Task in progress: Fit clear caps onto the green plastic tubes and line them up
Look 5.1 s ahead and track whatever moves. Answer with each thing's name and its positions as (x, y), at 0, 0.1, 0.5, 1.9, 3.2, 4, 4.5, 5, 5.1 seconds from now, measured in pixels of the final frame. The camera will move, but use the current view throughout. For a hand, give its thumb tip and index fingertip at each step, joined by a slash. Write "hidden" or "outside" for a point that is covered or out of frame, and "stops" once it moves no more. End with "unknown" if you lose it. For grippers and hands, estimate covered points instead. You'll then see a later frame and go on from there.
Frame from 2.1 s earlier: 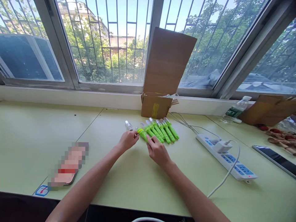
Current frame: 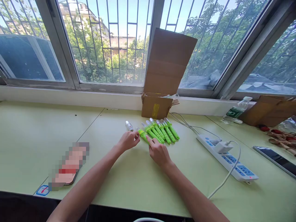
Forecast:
green plastic tube: (145, 136) (144, 136) (145, 137) (147, 136) (145, 138) (148, 142) (146, 137) (145, 139) (145, 140)
left hand: (138, 138)/(139, 139) (138, 136)/(138, 139) (138, 135)/(138, 137) (140, 132)/(139, 135) (141, 131)/(138, 126) (140, 129)/(139, 125) (140, 131)/(139, 124) (137, 128)/(139, 124) (138, 129)/(138, 124)
right hand: (151, 145)/(146, 136) (148, 145)/(146, 136) (151, 144)/(147, 135) (150, 142)/(149, 134) (146, 144)/(144, 137) (149, 139)/(143, 140) (147, 141)/(144, 143) (147, 141)/(144, 143) (149, 139)/(146, 145)

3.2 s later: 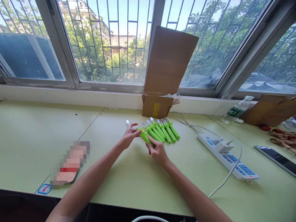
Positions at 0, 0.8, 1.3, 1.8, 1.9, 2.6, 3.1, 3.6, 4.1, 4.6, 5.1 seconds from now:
green plastic tube: (146, 137) (149, 141) (147, 136) (145, 138) (146, 139) (146, 138) (148, 139) (142, 142) stops
left hand: (142, 131)/(138, 125) (140, 128)/(140, 124) (141, 130)/(139, 124) (138, 128)/(139, 124) (139, 129)/(139, 124) (142, 131)/(142, 126) (144, 131)/(144, 126) (132, 126)/(132, 124) (133, 133)/(133, 125) (133, 133)/(135, 131) (131, 134)/(132, 131)
right hand: (147, 143)/(144, 136) (150, 139)/(143, 139) (148, 140)/(145, 142) (148, 140)/(145, 142) (150, 139)/(146, 144) (145, 141)/(142, 141) (149, 140)/(143, 141) (143, 147)/(142, 142) stops

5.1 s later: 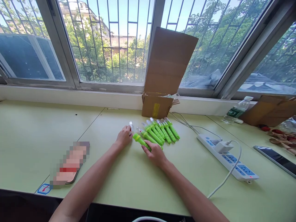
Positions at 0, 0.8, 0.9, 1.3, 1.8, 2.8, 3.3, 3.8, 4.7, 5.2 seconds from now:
green plastic tube: (142, 141) (147, 136) (147, 136) (146, 136) (145, 137) (147, 141) (147, 141) (147, 136) (144, 137) (144, 138)
left hand: (131, 134)/(132, 132) (134, 129)/(133, 127) (135, 128)/(135, 127) (143, 133)/(142, 128) (142, 133)/(142, 127) (143, 132)/(142, 127) (139, 125)/(141, 127) (135, 137)/(133, 128) (135, 124)/(132, 121) (135, 124)/(132, 121)
right hand: (143, 147)/(142, 143) (150, 142)/(146, 142) (150, 142)/(147, 142) (148, 142)/(146, 141) (147, 143)/(144, 141) (148, 141)/(143, 143) (149, 139)/(143, 142) (148, 140)/(147, 145) (146, 142)/(144, 143) (145, 143)/(143, 140)

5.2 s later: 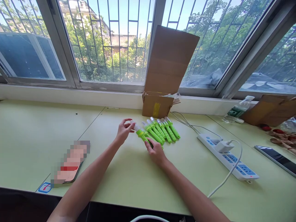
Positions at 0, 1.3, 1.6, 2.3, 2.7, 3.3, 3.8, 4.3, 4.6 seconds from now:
clear cap with white tip: hidden hidden hidden (132, 128) (133, 129) (132, 132) (129, 126) (126, 120) (127, 121)
left hand: (136, 124)/(133, 121) (141, 128)/(139, 123) (133, 121)/(137, 122) (134, 134)/(134, 130) (132, 133)/(131, 129) (134, 133)/(134, 128) (133, 129)/(130, 119) (129, 121)/(125, 115) (131, 121)/(125, 117)
right hand: (145, 142)/(143, 140) (147, 142)/(147, 145) (145, 142)/(148, 145) (145, 142)/(146, 144) stops

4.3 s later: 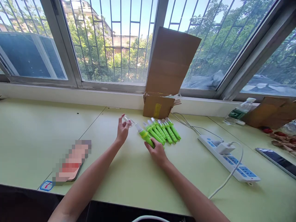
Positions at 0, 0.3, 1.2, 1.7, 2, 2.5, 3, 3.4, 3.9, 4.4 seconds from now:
clear cap with white tip: (127, 120) (128, 121) (134, 127) stops
left hand: (130, 121)/(126, 115) (132, 122)/(127, 117) (137, 126)/(137, 125) (139, 128)/(136, 124) stops
right hand: (146, 143)/(147, 145) (145, 143)/(146, 144) (146, 144)/(147, 140) (146, 144)/(148, 141) (146, 143)/(148, 140) (145, 143)/(147, 137) (148, 142)/(147, 139) stops

